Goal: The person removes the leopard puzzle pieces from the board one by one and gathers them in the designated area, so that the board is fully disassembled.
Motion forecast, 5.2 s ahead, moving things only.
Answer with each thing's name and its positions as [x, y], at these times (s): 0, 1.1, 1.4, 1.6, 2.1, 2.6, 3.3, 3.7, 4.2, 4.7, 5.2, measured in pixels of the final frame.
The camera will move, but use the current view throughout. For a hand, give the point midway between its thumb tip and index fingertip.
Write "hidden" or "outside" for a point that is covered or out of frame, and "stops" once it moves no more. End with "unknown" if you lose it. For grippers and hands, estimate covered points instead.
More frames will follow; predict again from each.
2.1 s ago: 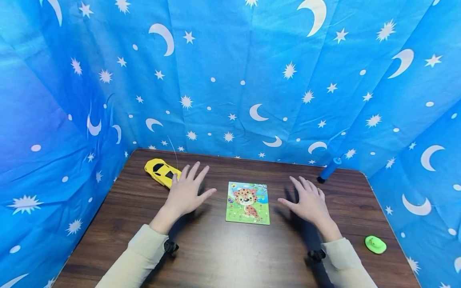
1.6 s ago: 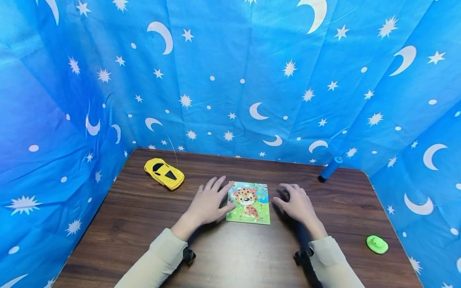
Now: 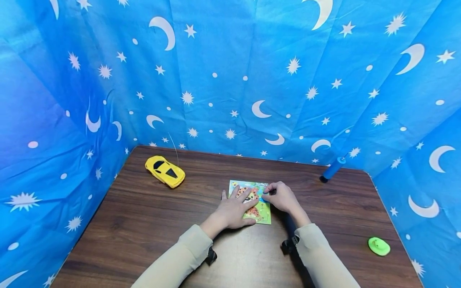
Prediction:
blue-green corner puzzle piece: [261, 189] [261, 189] [261, 189] [261, 189] [261, 189] [261, 189] [262, 189] [262, 188] [267, 188] [291, 192] [308, 196]
right hand: [267, 193] [266, 191] [265, 192] [265, 192] [265, 194] [265, 192] [266, 192] [267, 190] [274, 186] [299, 188] [316, 193]

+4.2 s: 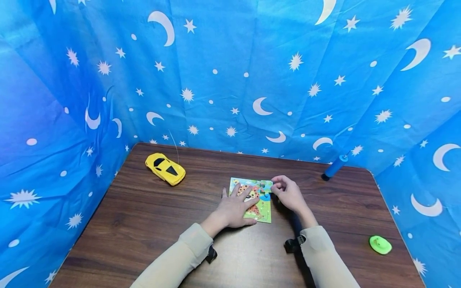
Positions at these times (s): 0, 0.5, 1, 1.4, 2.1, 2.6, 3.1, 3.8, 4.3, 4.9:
blue-green corner puzzle piece: [267, 186] [292, 190] [309, 195] stops
right hand: [275, 184] [300, 187] [318, 192] [317, 191] [317, 193] [292, 190] [263, 189] stops

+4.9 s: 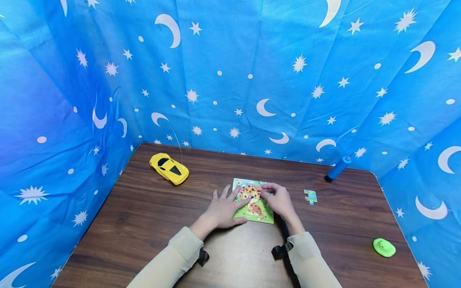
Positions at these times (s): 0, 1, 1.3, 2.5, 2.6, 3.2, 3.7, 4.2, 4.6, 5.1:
leopard forehead puzzle piece: [254, 186] [254, 186] [254, 186] [294, 190] stops
right hand: [265, 189] [263, 188] [263, 187] [305, 189] [307, 190] [309, 190] [309, 190] [307, 190] [297, 190] [269, 189]

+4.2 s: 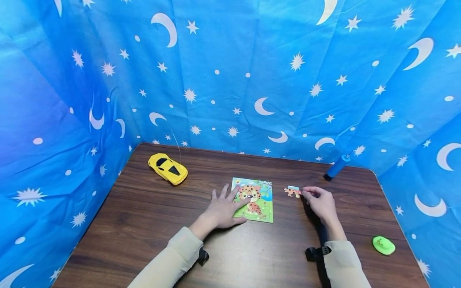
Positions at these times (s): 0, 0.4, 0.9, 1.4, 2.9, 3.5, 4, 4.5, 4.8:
corner puzzle piece with leopard ear: [238, 182] [238, 182] [238, 182] [238, 182] [238, 182] [237, 183] [237, 184] [256, 184] [272, 184]
right hand: [306, 189] [296, 188] [268, 189] [248, 189] [246, 190] [247, 190] [247, 188] [263, 186] [279, 186]

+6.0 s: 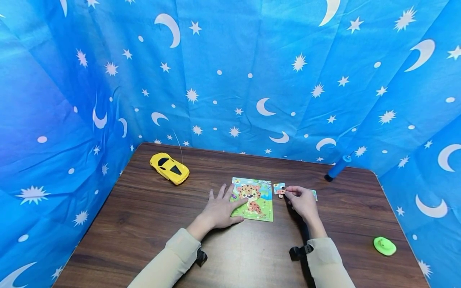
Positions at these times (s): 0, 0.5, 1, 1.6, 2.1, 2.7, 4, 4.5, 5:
green and blue edge puzzle piece: [265, 200] [265, 200] [265, 200] [265, 200] [265, 200] [265, 200] [264, 199] [266, 199] [287, 199]
right hand: [289, 191] [288, 191] [276, 197] [270, 200] [269, 200] [270, 200] [271, 196] [273, 195] [296, 196]

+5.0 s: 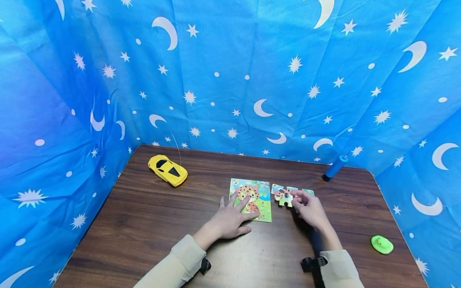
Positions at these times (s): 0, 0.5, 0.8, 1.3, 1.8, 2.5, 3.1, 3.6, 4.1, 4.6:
green and blue edge puzzle piece: [285, 199] [310, 208] [313, 209] [309, 210] stops
right hand: [294, 197] [318, 205] [321, 206] [320, 205] [307, 200] [264, 197] [256, 197] stops

